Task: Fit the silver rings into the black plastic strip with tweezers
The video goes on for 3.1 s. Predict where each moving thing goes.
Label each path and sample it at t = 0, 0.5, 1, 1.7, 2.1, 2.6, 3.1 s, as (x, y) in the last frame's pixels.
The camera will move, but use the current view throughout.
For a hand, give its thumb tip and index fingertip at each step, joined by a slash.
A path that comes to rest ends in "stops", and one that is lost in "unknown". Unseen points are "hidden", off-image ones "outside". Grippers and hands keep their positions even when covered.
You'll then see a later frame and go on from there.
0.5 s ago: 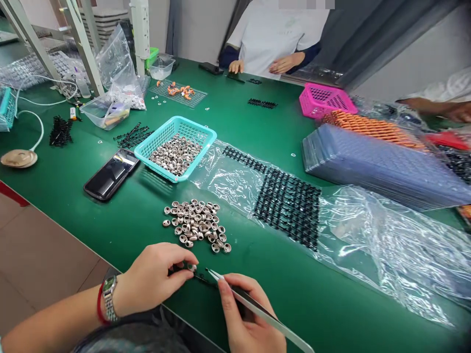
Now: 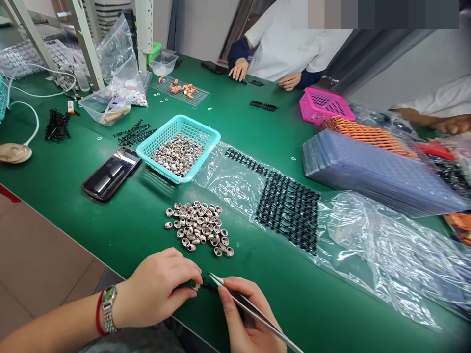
metal tweezers: (252, 310) (229, 316) (250, 309) (218, 319) (243, 311) stops
black plastic strip: (210, 287) (219, 302) (216, 295) (212, 286) (229, 301) stops
right hand: (222, 289)/(222, 289) (211, 297)/(208, 290) (221, 286)/(220, 285) (213, 305)/(203, 288) (219, 291)/(219, 289) (217, 290)/(217, 286) (216, 288)/(215, 286)

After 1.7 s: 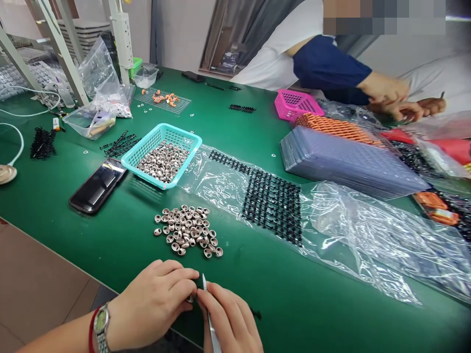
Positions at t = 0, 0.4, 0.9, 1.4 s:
metal tweezers: (212, 326) (236, 314) stops
black plastic strip: (205, 291) (222, 305) stops
right hand: (207, 311)/(196, 295) (212, 296)/(211, 294) (210, 295)/(209, 291) (209, 293)/(208, 291)

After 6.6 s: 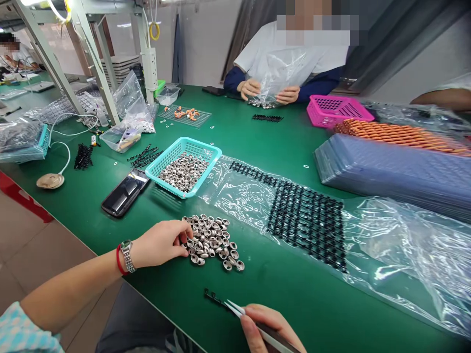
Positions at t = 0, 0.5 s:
silver ring: (189, 244) (203, 290)
left hand: (186, 254)/(190, 244) (202, 298)/(214, 290)

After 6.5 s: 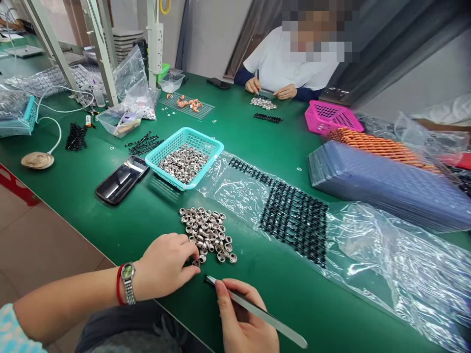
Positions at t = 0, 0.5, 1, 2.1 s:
metal tweezers: (256, 311) (257, 308) (264, 315) (274, 325)
black plastic strip: (210, 281) (241, 284) (238, 275) hidden
silver ring: (196, 264) (198, 282) (202, 305) hidden
left hand: (196, 269)/(192, 266) (204, 299)/(202, 303) (203, 297)/(201, 306) (210, 333)/(206, 329)
right hand: (218, 284)/(218, 288) (217, 283)/(216, 287) (224, 285)/(221, 288) (230, 295)/(231, 295)

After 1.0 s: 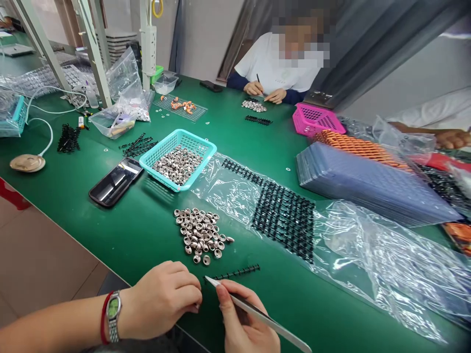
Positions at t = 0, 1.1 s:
metal tweezers: (257, 313) (266, 322)
left hand: (198, 298)/(196, 307) (205, 333)/(201, 330)
right hand: (218, 285)/(216, 288) (224, 295)/(226, 294)

